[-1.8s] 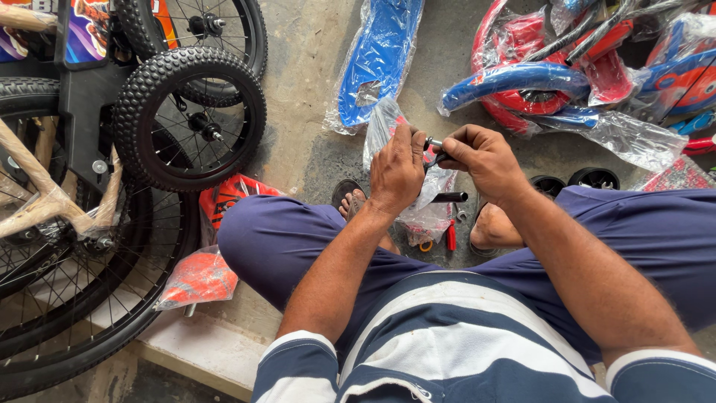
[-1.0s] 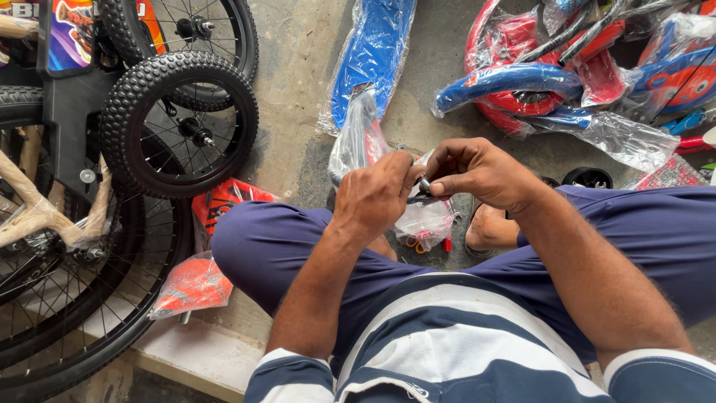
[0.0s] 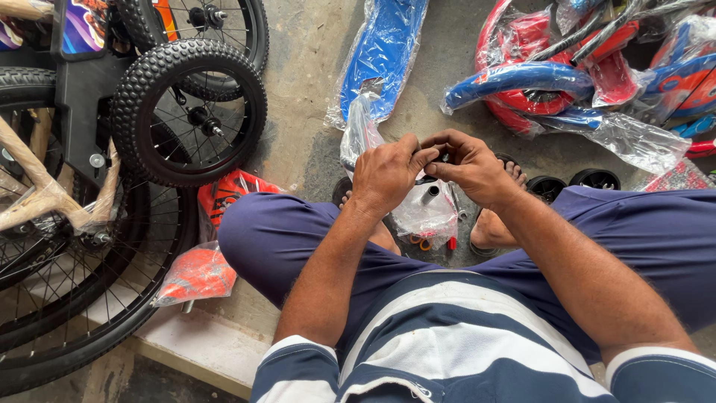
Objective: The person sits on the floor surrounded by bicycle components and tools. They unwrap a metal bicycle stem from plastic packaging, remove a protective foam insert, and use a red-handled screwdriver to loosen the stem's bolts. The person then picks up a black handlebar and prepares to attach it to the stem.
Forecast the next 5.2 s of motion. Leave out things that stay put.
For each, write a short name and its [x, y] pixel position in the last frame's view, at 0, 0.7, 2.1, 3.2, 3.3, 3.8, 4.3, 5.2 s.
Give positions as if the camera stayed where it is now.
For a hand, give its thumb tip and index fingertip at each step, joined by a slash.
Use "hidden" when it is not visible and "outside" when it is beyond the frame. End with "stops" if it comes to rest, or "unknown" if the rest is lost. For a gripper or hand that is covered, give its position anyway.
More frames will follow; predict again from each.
plastic-wrapped stem with black clamp: [375, 151] [398, 138] [395, 131] [398, 127] stops
silver bolt: hidden [440, 152] [465, 144] [431, 162] [431, 162] [428, 166] [437, 161] [434, 156]
left hand: [437, 153]/[411, 158] [427, 168]/[431, 143] [440, 163]/[429, 125] [432, 166]/[425, 159] [431, 167]/[425, 161] [430, 167]/[427, 161] [437, 170]/[437, 159] [434, 168]/[429, 159]
right hand: [429, 168]/[423, 150] [443, 152]/[433, 143] [468, 123]/[462, 124] [439, 153]/[442, 151] [437, 154]/[441, 150] [435, 158]/[440, 155] [444, 154]/[456, 148] [450, 147]/[449, 145]

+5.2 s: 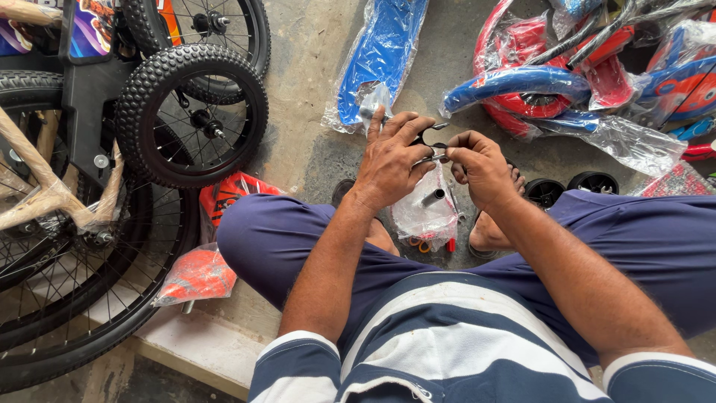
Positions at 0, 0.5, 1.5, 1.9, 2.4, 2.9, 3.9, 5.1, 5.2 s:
silver bolt: [434, 158] [458, 141] [449, 128] [449, 142] [447, 139] [444, 138] [443, 137] stops
right hand: [449, 149]/[449, 147] [470, 132]/[462, 140] [446, 113]/[447, 104] [444, 123]/[444, 121] [449, 142]/[445, 123] [444, 140]/[443, 120] [438, 160]/[444, 117] [438, 140]/[440, 120] [438, 140]/[441, 121]

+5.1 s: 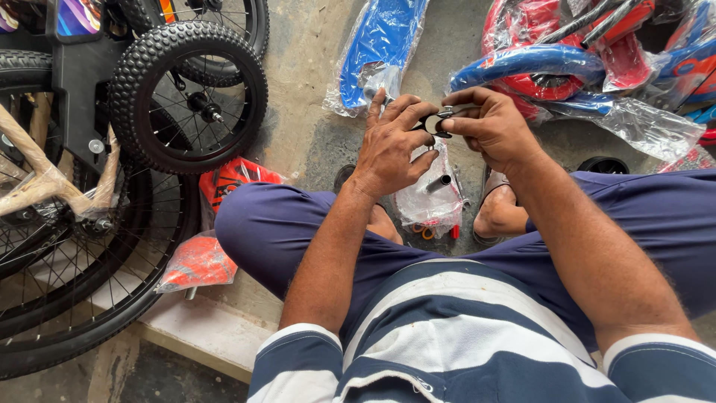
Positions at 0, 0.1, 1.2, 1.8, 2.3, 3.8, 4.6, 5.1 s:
plastic-wrapped stem with black clamp: [405, 110] [405, 109] [404, 107] [394, 112] [384, 120] [373, 92] [378, 108] [383, 111]
silver bolt: [444, 121] [444, 120] [445, 121] [428, 132] [421, 146] [394, 115] [406, 128] [407, 137]
red-handled pliers: hidden hidden hidden hidden hidden [425, 167] [454, 191] [475, 125]
left hand: [434, 156]/[432, 146] [434, 156]/[430, 148] [437, 156]/[430, 149] [423, 158]/[421, 111] [416, 154]/[412, 136] [392, 128]/[381, 95] [384, 120]/[384, 116] [387, 121]/[387, 120]
right hand: [444, 123]/[446, 102] [444, 122]/[447, 102] [470, 102]/[469, 108] [441, 156]/[448, 121] [418, 167]/[428, 135] [423, 183]/[427, 180] [453, 197]/[466, 192] [465, 159]/[459, 147]

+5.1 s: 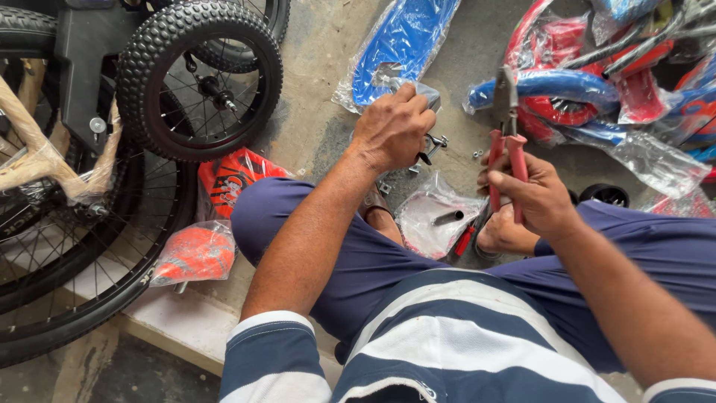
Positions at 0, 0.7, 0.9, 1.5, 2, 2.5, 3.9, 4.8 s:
plastic-wrapped stem with black clamp: [414, 115] [418, 125] [419, 121] [415, 116] [419, 115] [426, 123] [439, 135] [435, 126]
silver bolt: [435, 146] [430, 155] [427, 152] [431, 144] [442, 141] [462, 151] [462, 164] [453, 161]
red-handled pliers: [507, 140] [511, 150] [467, 177] [459, 171] [485, 174] [498, 174] [535, 180] [476, 203]
left hand: [416, 126]/[417, 125] [417, 139]/[415, 134] [416, 141]/[414, 135] [419, 152]/[438, 108] [436, 145]/[433, 121] [438, 137]/[437, 138] [448, 151]/[443, 148] [437, 141]/[435, 143]
right hand: [494, 174]/[486, 161] [485, 183]/[485, 170] [479, 195]/[477, 183] [461, 198]/[467, 191] [492, 211]/[496, 177] [516, 207]/[521, 182] [535, 218]/[538, 197] [493, 228]/[489, 216]

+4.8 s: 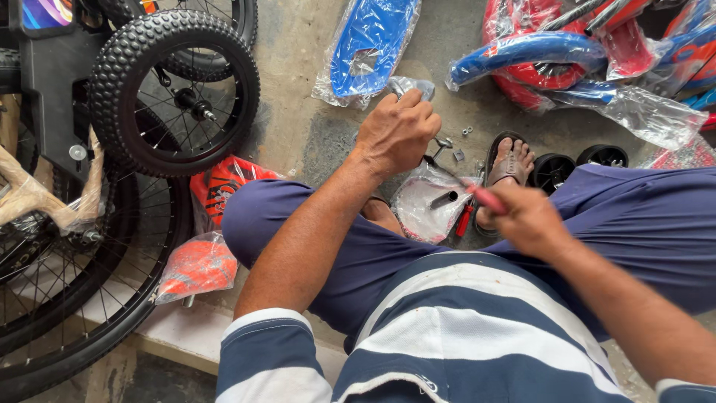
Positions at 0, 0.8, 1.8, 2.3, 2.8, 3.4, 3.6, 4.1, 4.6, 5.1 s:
plastic-wrapped stem with black clamp: [417, 115] [409, 110] [418, 106] [433, 107] [429, 101] [415, 108] [413, 110] [404, 120] [402, 125] [399, 118]
silver bolt: [440, 149] [447, 131] [457, 126] hidden hidden [458, 124] [455, 125] [441, 137] [439, 146] [432, 133]
red-handled pliers: [470, 188] [493, 131] [499, 139] [500, 128] [501, 116] [516, 144] [515, 137] [534, 128] [488, 158] [444, 163]
left hand: [420, 130]/[419, 133] [433, 138]/[420, 118] [452, 150]/[436, 106] [474, 146]/[456, 108] [465, 137]/[444, 113] [451, 146]/[444, 105] [440, 150]/[443, 105] [411, 132]/[419, 123] [411, 141]/[420, 128] [423, 151]/[438, 110]
right hand: [489, 212]/[484, 200] [548, 150]/[519, 128] [539, 168]/[541, 161] unknown

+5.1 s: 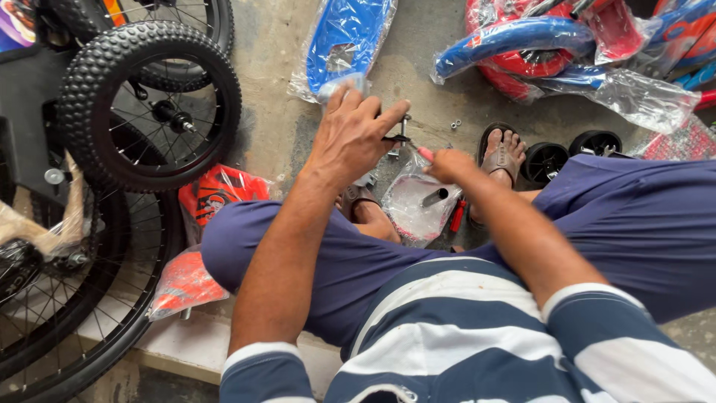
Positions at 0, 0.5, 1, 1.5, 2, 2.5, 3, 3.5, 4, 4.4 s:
plastic-wrapped stem with black clamp: [367, 112] [366, 97] [361, 102] [370, 110] [375, 106] stops
silver bolt: [403, 125] [402, 104] [393, 93] [397, 89] [398, 80] stops
red-handled pliers: [425, 154] [423, 173] stops
small silver nut: [455, 124] [455, 124] [454, 127] [443, 121] [388, 98] [381, 107] stops
left hand: [395, 145]/[406, 101] [404, 125]/[398, 83] [397, 114]/[383, 73] [400, 108]/[386, 73] [400, 102]/[386, 65] [396, 104]/[382, 64] stops
right hand: [421, 173]/[437, 167] [452, 136]/[470, 133] [456, 148]/[460, 138] [442, 130]/[450, 129] [413, 101]/[417, 94] [412, 101]/[418, 87] [409, 103]/[416, 97] [399, 102]/[408, 95] stops

